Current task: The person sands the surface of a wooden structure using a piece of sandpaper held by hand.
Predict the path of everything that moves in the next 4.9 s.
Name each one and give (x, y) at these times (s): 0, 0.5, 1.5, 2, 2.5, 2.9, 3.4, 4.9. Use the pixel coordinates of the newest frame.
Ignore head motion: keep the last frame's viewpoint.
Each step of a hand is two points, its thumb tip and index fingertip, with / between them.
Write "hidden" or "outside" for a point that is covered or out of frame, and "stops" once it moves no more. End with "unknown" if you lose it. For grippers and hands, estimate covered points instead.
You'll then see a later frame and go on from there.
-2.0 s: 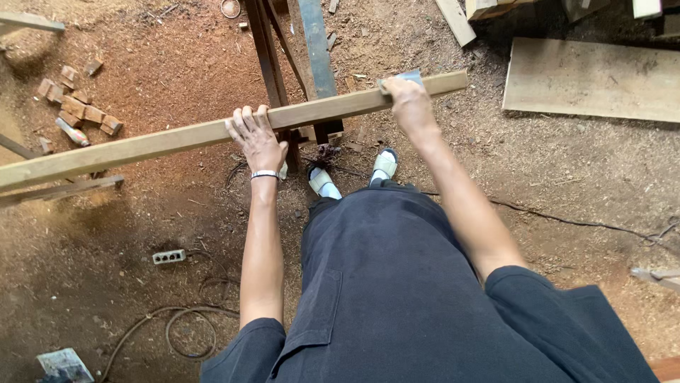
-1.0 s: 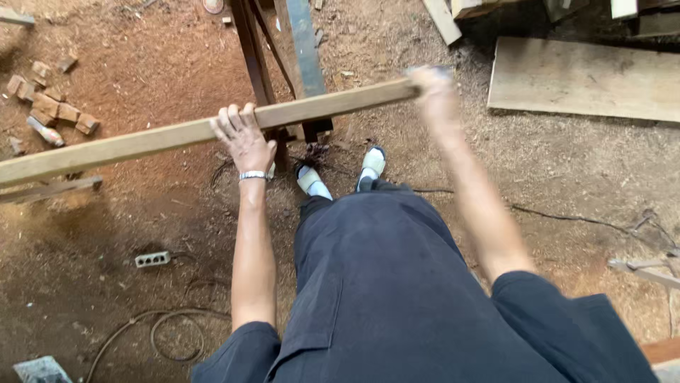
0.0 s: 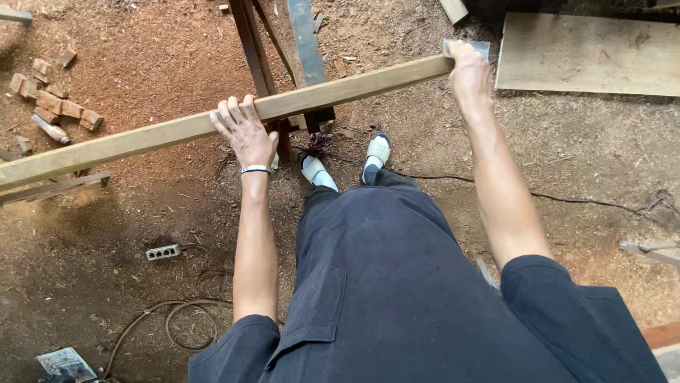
dark piece of sandpaper: (466, 50) (461, 55) (445, 53) (446, 59) (458, 55) (468, 61) (456, 56) (470, 63)
right hand: (460, 44)/(449, 51) (448, 61)/(443, 66) (443, 63)/(425, 56) (455, 62)/(435, 52) (470, 57)/(448, 40) (463, 70)/(455, 52) (472, 74)/(454, 51) (430, 89)/(422, 81)

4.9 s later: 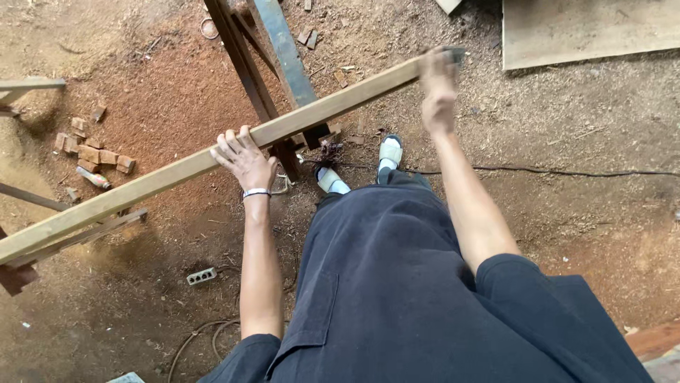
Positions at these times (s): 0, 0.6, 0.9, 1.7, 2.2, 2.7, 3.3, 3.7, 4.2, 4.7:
dark piece of sandpaper: (448, 57) (394, 73) (447, 59) (412, 59) (397, 65) (380, 76) (344, 110) (347, 99) (326, 108) (320, 116)
left hand: (278, 160)/(244, 127) (277, 158)/(242, 128) (277, 158)/(241, 127) (275, 160)/(242, 129) (273, 159)/(239, 130) (278, 158)/(243, 129) (302, 144)/(305, 117) (365, 120)/(355, 92) (337, 118)/(323, 107) (318, 135)/(314, 106)
right hand: (413, 91)/(405, 84) (400, 70)/(391, 77) (440, 67)/(433, 42) (396, 70)/(385, 66) (383, 79)/(380, 80) (384, 86)/(363, 91) (343, 136)/(334, 128) (368, 119)/(357, 108) (367, 101)/(382, 73) (368, 102)/(381, 75)

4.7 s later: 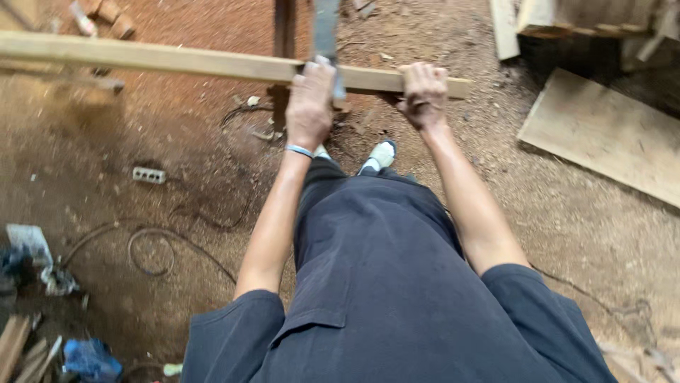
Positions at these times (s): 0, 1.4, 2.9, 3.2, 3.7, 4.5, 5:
dark piece of sandpaper: (327, 81) (274, 74) (233, 58) (288, 69) (283, 74) (209, 50) (192, 58)
left hand: (316, 98)/(326, 68) (282, 88)/(278, 70) (255, 68)/(243, 46) (302, 89)/(303, 64) (298, 93)/(302, 70) (239, 70)/(222, 45) (214, 62)/(204, 42)
right hand: (379, 94)/(404, 76) (343, 110)/(332, 61) (334, 103)/(333, 58) (321, 97)/(338, 57) (317, 87)/(338, 62) (321, 83)/(335, 66) (326, 81)/(339, 71)

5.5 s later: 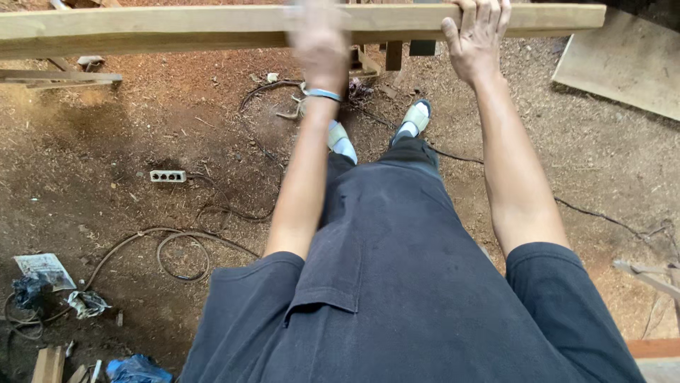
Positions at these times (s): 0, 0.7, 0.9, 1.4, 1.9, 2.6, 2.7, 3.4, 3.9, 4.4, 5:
dark piece of sandpaper: (316, 13) (315, 14) outside outside outside (297, 7) (283, 5) outside (179, 5) outside (239, 10)
left hand: (339, 28)/(331, 10) (335, 38)/(330, 10) (279, 10)/outside outside outside (316, 26)/outside (308, 36)/(301, 3) outside (210, 13)/outside (223, 10)/outside (269, 39)/(257, 9)
right hand: (448, 22)/(462, 2) (404, 24)/(415, 4) (366, 46)/(392, 4) (387, 58)/outside (381, 60)/outside (378, 47)/outside (367, 48)/outside (313, 49)/outside (314, 50)/outside (327, 60)/(321, 0) (321, 59)/(311, 2)

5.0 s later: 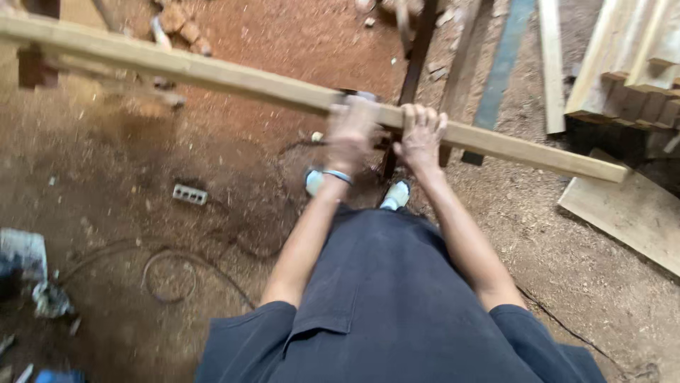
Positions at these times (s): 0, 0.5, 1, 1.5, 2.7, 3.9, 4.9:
dark piece of sandpaper: (358, 101) (351, 97) (360, 103) (364, 105) (310, 85) (333, 91) (315, 98)
left hand: (372, 126)/(372, 105) (369, 109)/(366, 90) (365, 116)/(364, 96) (377, 127)/(381, 105) (321, 104)/(324, 86) (349, 104)/(348, 81) (327, 120)/(328, 97)
right hand: (397, 148)/(407, 108) (401, 144)/(415, 105) (401, 149)/(416, 108) (403, 148)/(416, 107) (358, 117)/(383, 102) (360, 117)/(388, 108) (355, 120)/(375, 100)

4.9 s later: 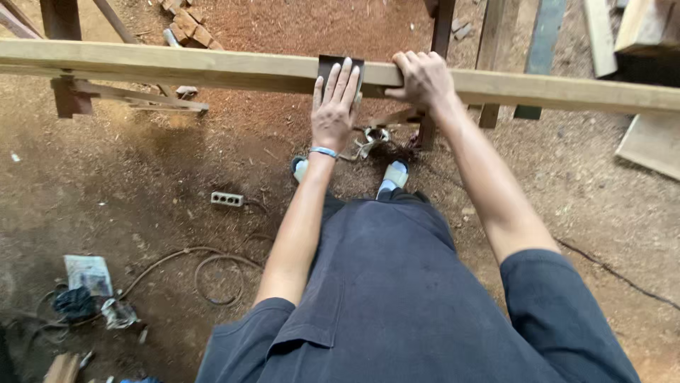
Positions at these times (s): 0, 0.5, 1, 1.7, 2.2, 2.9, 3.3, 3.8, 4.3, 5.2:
dark piece of sandpaper: (340, 72) (328, 70) (329, 67) (273, 58) (303, 65) (246, 43) (197, 43) (247, 52) (280, 52) (164, 43)
left hand: (356, 93)/(353, 68) (344, 96)/(344, 71) (334, 88)/(339, 65) (296, 72)/(289, 48) (312, 89)/(318, 63) (265, 47)/(261, 32) (217, 41)/(221, 40) (273, 62)/(264, 38) (291, 61)/(296, 56) (186, 45)/(168, 27)
right hand: (383, 90)/(402, 63) (368, 99)/(373, 52) (374, 98)/(379, 57) (377, 103)/(382, 57) (376, 111)/(380, 60) (372, 106)/(375, 55) (375, 110)/(379, 58) (376, 107)/(377, 59) (377, 107)/(380, 59) (363, 104)/(381, 57)

